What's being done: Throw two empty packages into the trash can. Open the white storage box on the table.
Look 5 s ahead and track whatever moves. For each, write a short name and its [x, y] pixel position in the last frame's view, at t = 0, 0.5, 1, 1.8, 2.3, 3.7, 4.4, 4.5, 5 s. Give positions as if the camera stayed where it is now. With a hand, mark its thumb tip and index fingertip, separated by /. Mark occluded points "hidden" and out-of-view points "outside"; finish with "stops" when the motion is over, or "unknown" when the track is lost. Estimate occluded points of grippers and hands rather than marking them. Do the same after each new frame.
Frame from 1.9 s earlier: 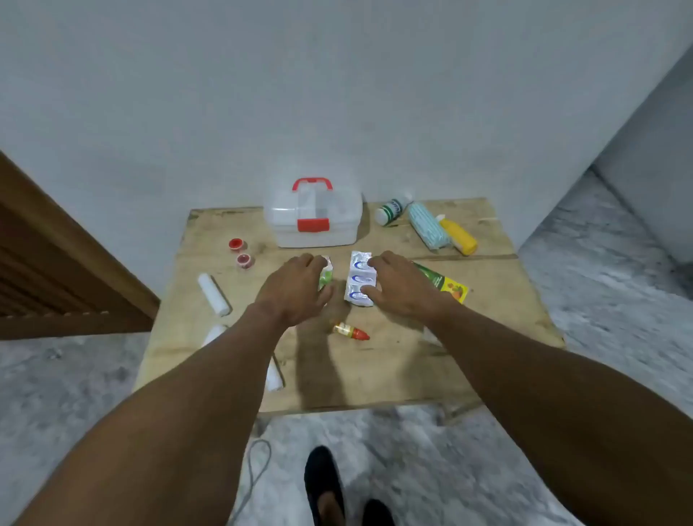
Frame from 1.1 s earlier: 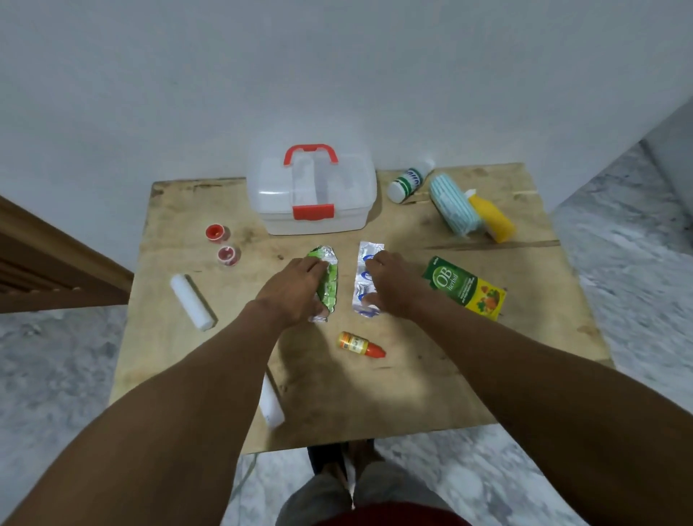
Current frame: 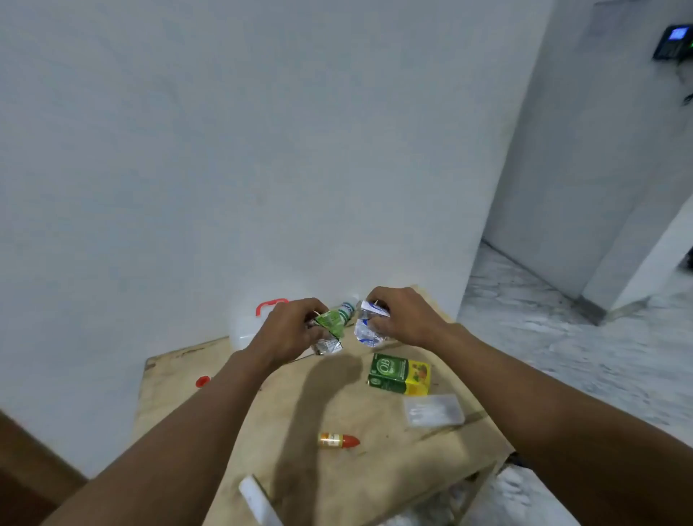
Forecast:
green foil packet: [329, 329] [475, 308] [647, 320] [561, 387] [512, 396] hidden hidden hidden hidden
silver and blue foil packet: [369, 324] [520, 317] outside [599, 391] [529, 411] [485, 440] [485, 440] [485, 440] hidden
left hand: [326, 334]/[328, 321] [474, 309]/[475, 294] [643, 322]/[649, 304] [561, 382]/[559, 376] [499, 390]/[506, 386] [539, 268]/[525, 253] [487, 358]/[451, 342] [457, 377]/[421, 364] [309, 442]/[279, 428]
right hand: [375, 322]/[370, 309] [530, 318]/[532, 312] outside [610, 381]/[604, 374] [534, 392]/[526, 386] [551, 269]/[545, 257] [506, 324]/[489, 301] [481, 335]/[464, 309] [350, 397]/[349, 375]

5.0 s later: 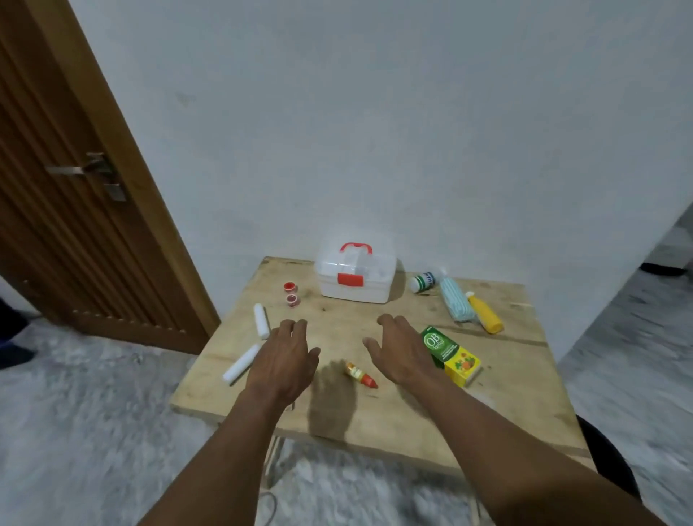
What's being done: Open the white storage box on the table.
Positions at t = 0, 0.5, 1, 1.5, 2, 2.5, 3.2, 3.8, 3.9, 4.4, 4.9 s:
white storage box with clear lid and red latch: [355, 271] [355, 271] [359, 277] [364, 280] [365, 278] [363, 276] [360, 278] [353, 285] stops
left hand: [317, 349]/[302, 329] [320, 284]/[313, 268] [333, 264]/[326, 244] [332, 267]/[330, 249] [334, 269]/[331, 247] [333, 270]/[330, 248] [336, 266]/[331, 246] [330, 284]/[321, 259] stops
right hand: [367, 337]/[379, 322] [348, 300]/[359, 299] [348, 283]/[351, 285] [346, 275]/[347, 285] [347, 269]/[350, 277] [346, 269]/[351, 274] [358, 274]/[363, 269] [356, 285]/[357, 280] [355, 278]/[356, 273] [362, 214]/[366, 211] [370, 218]/[372, 205]

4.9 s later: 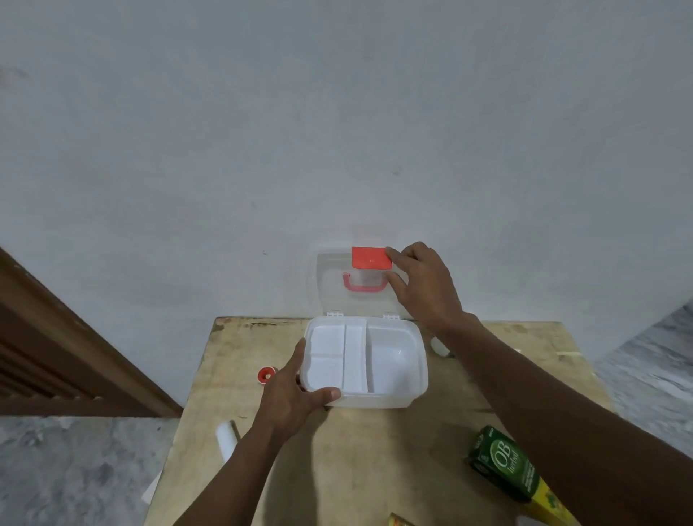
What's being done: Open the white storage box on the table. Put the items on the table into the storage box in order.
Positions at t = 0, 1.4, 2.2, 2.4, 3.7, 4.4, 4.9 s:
green and yellow OB medicine carton: [518, 475] [513, 465] [442, 354] [424, 356] [374, 352] stops
left hand: [340, 390]/[315, 336] [361, 401]/[323, 344] [358, 401]/[320, 341] [361, 400]/[323, 339] [361, 392]/[324, 338] [359, 398]/[325, 342] [360, 401]/[323, 343]
right hand: [392, 275]/[389, 251] [502, 486]/[517, 432] [454, 382]/[466, 353] [443, 378]/[457, 365] [353, 370]/[379, 338] [383, 351]/[394, 342] [474, 373]/[483, 365]

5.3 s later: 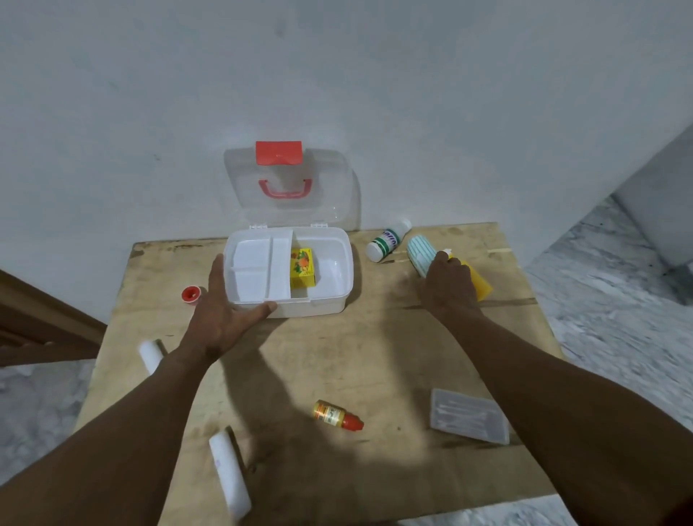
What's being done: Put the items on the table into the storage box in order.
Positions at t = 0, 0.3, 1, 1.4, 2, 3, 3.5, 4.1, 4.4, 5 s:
light blue striped pack: [427, 259] [418, 262] [383, 249] [324, 266] [305, 284] [301, 289] stops
flat clear plastic case: [469, 416] [469, 416] [469, 416] [469, 416] [469, 416] [469, 416] [469, 416] [453, 411] [452, 408] [349, 280]
left hand: [275, 302]/[239, 254] [277, 301]/[241, 251] [272, 306]/[232, 255] [272, 305]/[230, 253] [274, 303]/[234, 254] [274, 303]/[233, 252] [271, 304]/[228, 257] [276, 305]/[233, 263] [274, 306]/[234, 262] [271, 305]/[226, 260]
right hand: [424, 273]/[440, 263] [422, 278]/[441, 256] [397, 273]/[402, 253] [361, 279]/[343, 261] [318, 281]/[315, 263] [300, 281]/[305, 278] [352, 333]/[360, 314] [452, 440]/[461, 390] [456, 428]/[463, 394] [349, 305]/[377, 275]

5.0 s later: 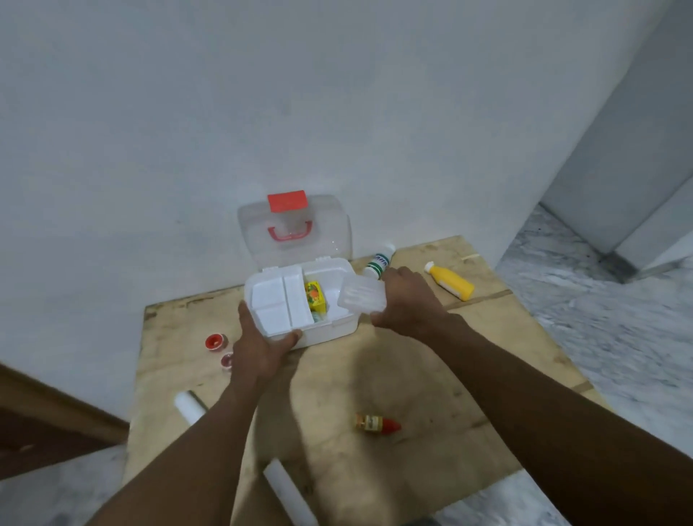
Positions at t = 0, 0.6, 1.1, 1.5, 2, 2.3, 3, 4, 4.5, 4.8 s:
flat clear plastic case: [365, 294] [320, 284] [315, 286] [313, 287] stops
white bottle with green label: [379, 262] [379, 262] [379, 262] [379, 262] [379, 262] [379, 262] [379, 263] [377, 263] [346, 264] [334, 271]
left hand: [300, 331]/[251, 299] [302, 327]/[253, 295] [303, 325]/[254, 293] [301, 327]/[257, 293] [301, 326]/[250, 293] [306, 324]/[254, 291] [309, 319]/[259, 290] [309, 316]/[264, 288] [307, 321]/[258, 290] [306, 316]/[255, 289]
right hand: [370, 315]/[386, 286] [328, 299]/[333, 280] [312, 302]/[321, 272] [309, 299]/[322, 289] [313, 296]/[319, 296] [315, 289]/[325, 287] [380, 259]/[396, 259] [371, 255]/[379, 230] [336, 270]/[348, 236] [327, 281]/[329, 248]

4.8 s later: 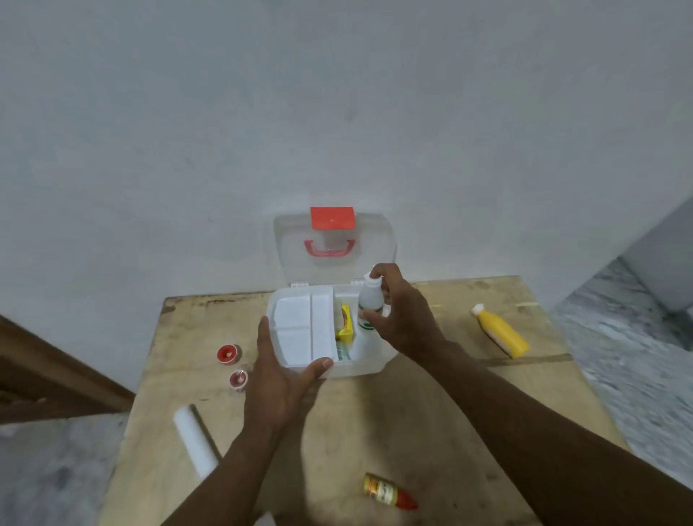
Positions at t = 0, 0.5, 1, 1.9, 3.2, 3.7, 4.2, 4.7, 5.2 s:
yellow bottle with white cap: [501, 332] [501, 332] [501, 332] [501, 332] hidden [422, 312] [375, 325] stops
right hand: [362, 315]/[371, 279] [366, 314]/[374, 285] [373, 318]/[378, 295] [406, 333]/[417, 312] [482, 328]/[472, 307] [411, 303]/[431, 275] [361, 325]/[376, 299] [367, 328]/[380, 303] [367, 326]/[385, 297]

